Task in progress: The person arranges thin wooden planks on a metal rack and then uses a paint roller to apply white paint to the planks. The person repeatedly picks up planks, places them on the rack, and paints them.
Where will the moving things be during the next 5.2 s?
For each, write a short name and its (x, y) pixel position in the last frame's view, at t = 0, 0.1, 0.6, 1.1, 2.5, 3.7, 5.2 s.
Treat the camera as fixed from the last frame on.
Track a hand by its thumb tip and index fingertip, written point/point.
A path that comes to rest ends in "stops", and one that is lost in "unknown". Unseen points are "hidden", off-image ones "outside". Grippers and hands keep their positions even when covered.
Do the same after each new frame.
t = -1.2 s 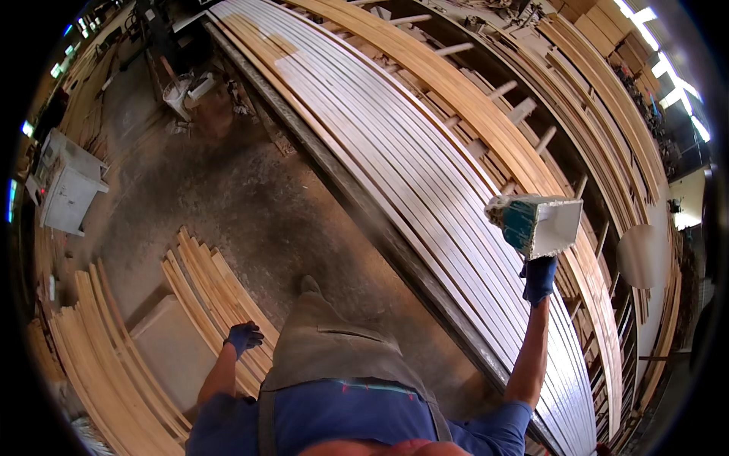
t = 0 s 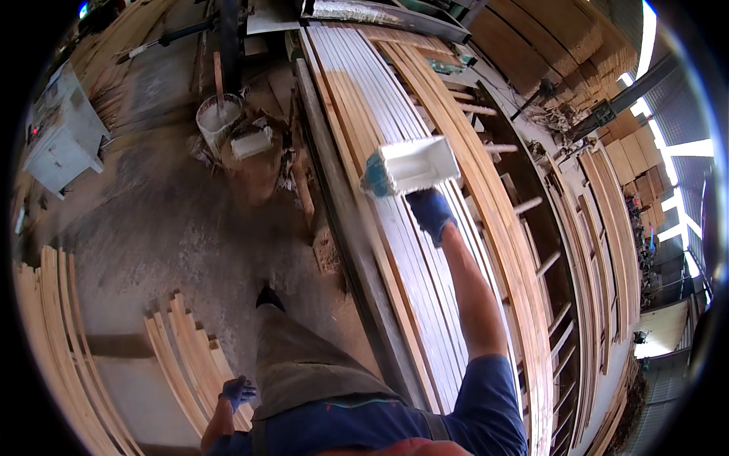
white and teal paint applicator box: (412, 166) (398, 142) (343, 40) (367, 154) (478, 239) (269, 160) (246, 147)
left hand: (244, 377)/(251, 383) (236, 357)/(244, 364) (192, 333)/(201, 342) (195, 278)/(202, 284) (193, 260)/(196, 266) (152, 262)/(159, 274) (235, 186)/(236, 195)
right hand: (407, 191)/(409, 193) (393, 163)/(394, 169) (332, 53)/(333, 61) (373, 192)/(369, 192) (475, 261)/(476, 260) (267, 175)/(268, 175) (454, 195)/(456, 202)

